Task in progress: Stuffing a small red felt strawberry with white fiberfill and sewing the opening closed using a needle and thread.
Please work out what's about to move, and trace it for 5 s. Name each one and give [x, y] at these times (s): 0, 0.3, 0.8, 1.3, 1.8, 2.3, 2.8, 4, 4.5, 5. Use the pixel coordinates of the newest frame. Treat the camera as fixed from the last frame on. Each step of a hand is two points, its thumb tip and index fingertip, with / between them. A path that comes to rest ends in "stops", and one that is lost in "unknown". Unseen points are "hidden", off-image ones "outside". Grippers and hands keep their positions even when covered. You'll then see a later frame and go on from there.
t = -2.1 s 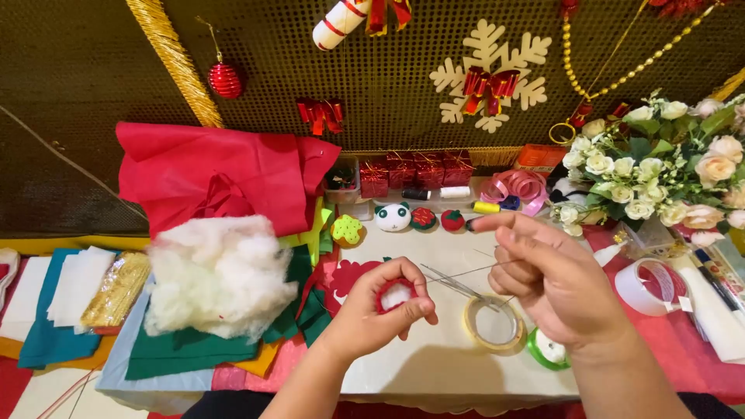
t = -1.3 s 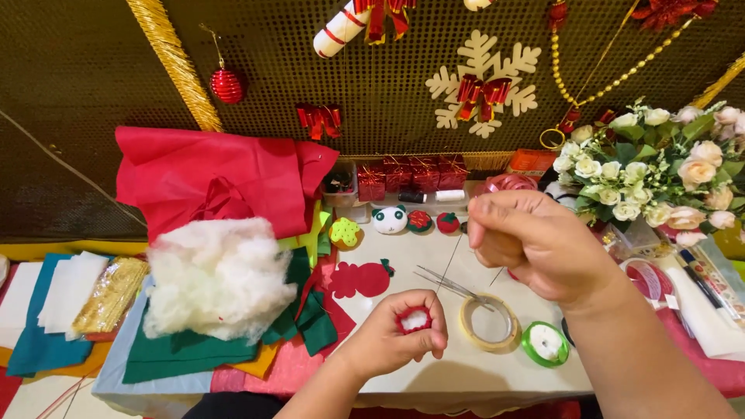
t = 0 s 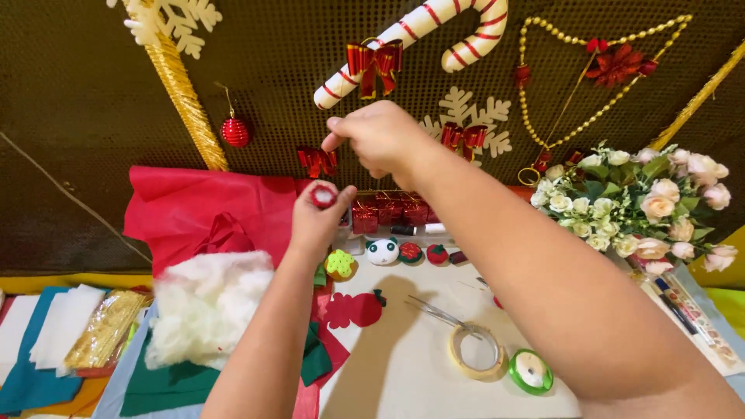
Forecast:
small red felt strawberry: [322, 196] [311, 193] [327, 193] [338, 196] [341, 189] [354, 209] [379, 289] [381, 336] [372, 332] [346, 327]
left hand: [352, 189]/[337, 196] [338, 177]/[322, 190] [352, 180]/[345, 189] [358, 181]/[358, 191] [344, 188]/[353, 182] [367, 208]/[369, 202] [399, 299]/[378, 253] [378, 348]/[382, 331] [378, 340]/[374, 332] [375, 328]/[351, 328]
right hand: [330, 120]/[327, 148] [304, 118]/[305, 148] [309, 95]/[309, 125] [330, 66]/[330, 99] [341, 59]/[336, 95] [370, 48]/[367, 86] [452, 303]/[447, 272] [379, 348]/[375, 333] [378, 352]/[377, 334] [394, 296]/[391, 294]

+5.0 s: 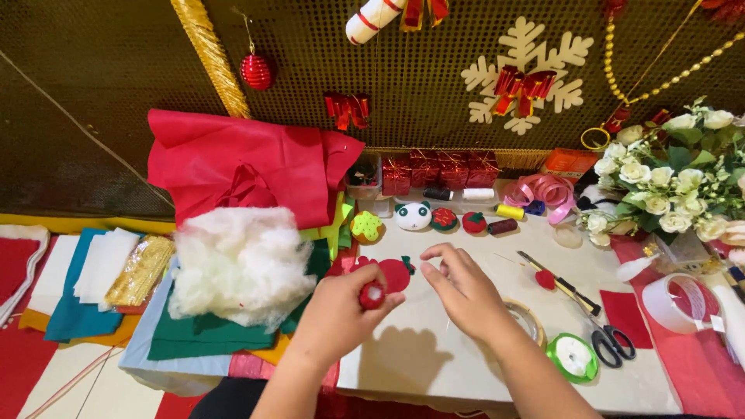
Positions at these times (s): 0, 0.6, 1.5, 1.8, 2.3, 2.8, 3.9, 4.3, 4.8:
small red felt strawberry: [372, 296] [294, 288] [305, 280] [319, 275] [302, 274] [306, 269] [357, 267] [411, 312] [407, 310]
large clump of white fiberfill: [241, 267] [234, 255] [265, 247] [264, 256] [260, 258] [259, 253] [276, 268] stops
small tuft of white fiberfill: hidden hidden hidden hidden [377, 196] [318, 229] [441, 225] [417, 317] hidden
left hand: [404, 299]/[377, 297] [312, 289]/[301, 282] [320, 278]/[308, 276] [336, 275]/[323, 280] [317, 270]/[310, 274] [321, 261]/[310, 256] [391, 255]/[364, 254] [426, 316]/[420, 307] [417, 306]/[409, 313]
right hand: [427, 266]/[423, 262] [293, 256]/[301, 259] [321, 244]/[326, 232] [321, 239]/[336, 253] [384, 190]/[380, 196] [320, 234]/[322, 244] [466, 228]/[447, 220] [439, 325]/[427, 318] [436, 336]/[407, 323]

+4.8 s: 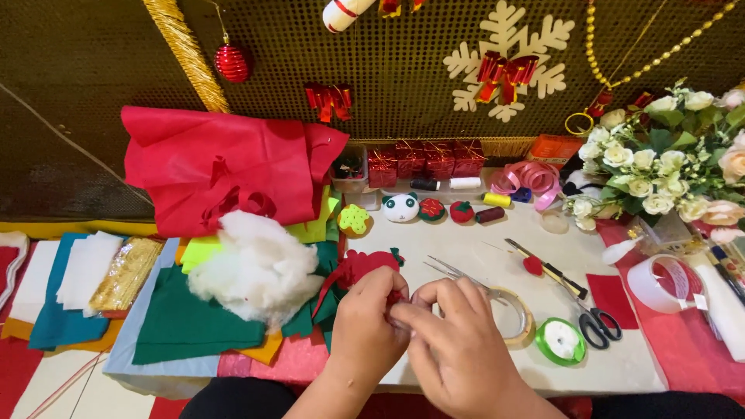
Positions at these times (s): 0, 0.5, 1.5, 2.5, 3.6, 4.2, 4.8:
small red felt strawberry: [395, 303] [400, 311] [393, 295] [411, 312] [413, 329] [416, 338] [418, 346]
metal tweezers: [459, 276] [459, 276] [459, 276] [498, 338] [509, 358] [500, 366] [491, 378]
small tuft of white fiberfill: hidden hidden [397, 291] [416, 309] [417, 329] [419, 339] [422, 348]
left hand: [405, 298]/[397, 305] [421, 299]/[402, 287] [425, 296]/[399, 276] [450, 318]/[425, 307] [456, 330]/[412, 298] [453, 340]/[419, 305] [453, 350]/[422, 312]
right hand: [423, 327]/[394, 315] [415, 351]/[402, 323] [469, 271]/[466, 246] [458, 349]/[451, 331] [472, 351]/[463, 342] [476, 366]/[470, 354] [444, 357]/[442, 356]

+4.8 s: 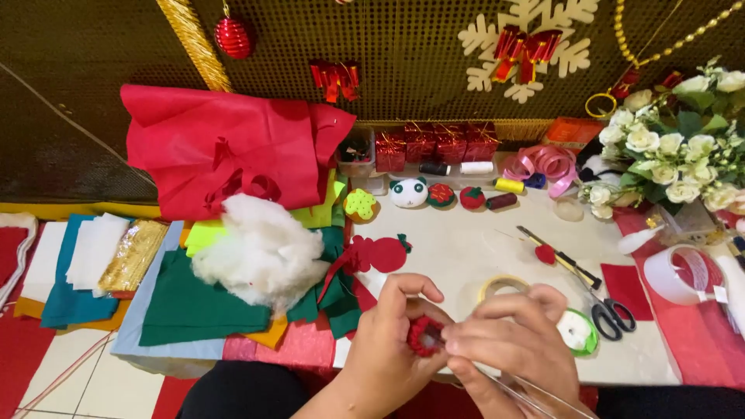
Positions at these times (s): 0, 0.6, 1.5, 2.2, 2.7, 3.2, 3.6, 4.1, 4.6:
small red felt strawberry: [426, 336] [431, 344] [440, 356] [438, 349] [437, 348] [421, 345] [372, 309] [422, 346] [436, 357]
metal tweezers: [512, 382] [547, 384] [546, 363] [505, 346] [524, 360] [466, 291] [497, 297] [630, 288] [649, 303]
small tuft of white fiberfill: [430, 339] [433, 344] [444, 355] [440, 349] [439, 348] [422, 346] [378, 308] [428, 349] hidden
sewing needle with dark thread: hidden hidden hidden hidden hidden hidden [441, 306] [495, 313] [487, 325]
left hand: [462, 342]/[430, 302] [479, 360]/[438, 304] [495, 399]/[459, 323] [484, 374]/[459, 317] [482, 371]/[462, 320] [481, 382]/[442, 308] [421, 328]/[397, 292] [469, 401]/[440, 351] [439, 360]/[457, 370]
right hand: [456, 351]/[452, 350] [494, 366]/[483, 357] [490, 353]/[481, 353] [455, 344]/[458, 352] [467, 343]/[460, 351] [478, 317]/[436, 288] [465, 319]/[459, 341] [548, 291]/[518, 308] [547, 307]/[523, 324]

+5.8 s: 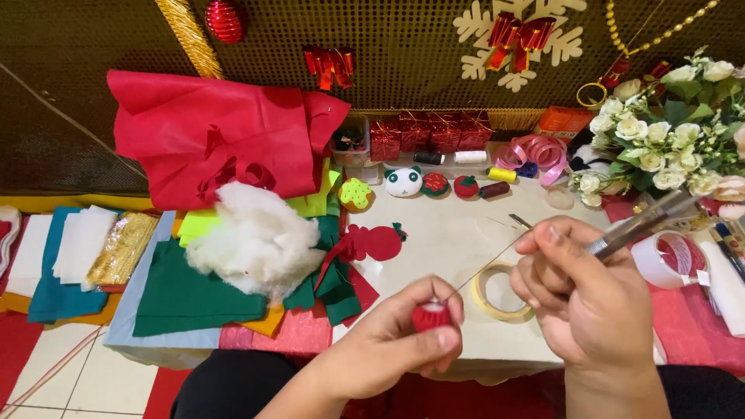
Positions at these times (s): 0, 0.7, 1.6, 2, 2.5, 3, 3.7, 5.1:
small red felt strawberry: [432, 317] [436, 318] [457, 306] [452, 298] [431, 290] [425, 311] [444, 343] [490, 369]
metal tweezers: [634, 229] [524, 337] [550, 337] [543, 334] [526, 330] [668, 309] [659, 283] outside
sewing needle with dark thread: [503, 251] [453, 278] hidden hidden hidden [508, 296] [481, 299] [581, 317]
left hand: [454, 333]/[452, 324] [464, 336]/[448, 312] [471, 347]/[450, 269] [457, 321]/[456, 277] [425, 302]/[435, 261] [414, 287]/[439, 301] [444, 302]/[467, 337] [537, 393]/[501, 372]
right hand: [544, 230]/[522, 244] [466, 327]/[446, 302] [466, 325]/[478, 306] [463, 310]/[472, 299] [461, 325]/[464, 305] [579, 300]/[538, 316] [547, 266]/[504, 267] [666, 270]/[602, 268]

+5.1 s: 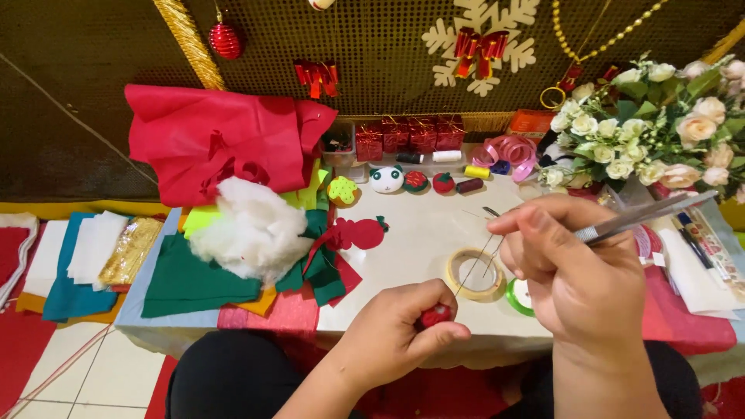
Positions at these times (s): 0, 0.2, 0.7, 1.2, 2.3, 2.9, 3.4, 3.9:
small red felt strawberry: [435, 317] [442, 314] [480, 365] [443, 315] [432, 345] [434, 356] [461, 364] [443, 354]
metal tweezers: [634, 219] [677, 231] [683, 251] [534, 230] [519, 238] [558, 225] [576, 239] [558, 238]
sewing needle with dark thread: [485, 256] [495, 261] [500, 314] [463, 263] [491, 273] [503, 284] [513, 295] [502, 293]
left hand: [469, 331]/[446, 321] [470, 326]/[461, 306] [504, 375]/[499, 383] [435, 296]/[459, 301] [402, 312]/[446, 327] [418, 377]/[451, 340] [448, 374]/[453, 338] [427, 336]/[445, 332]
right hand: [539, 214]/[501, 219] [560, 225]/[516, 225] [531, 256]/[488, 268] [519, 162]/[535, 183] [467, 206]/[547, 232] [497, 221]/[569, 257] [510, 237]/[582, 273] [505, 236]/[576, 271]

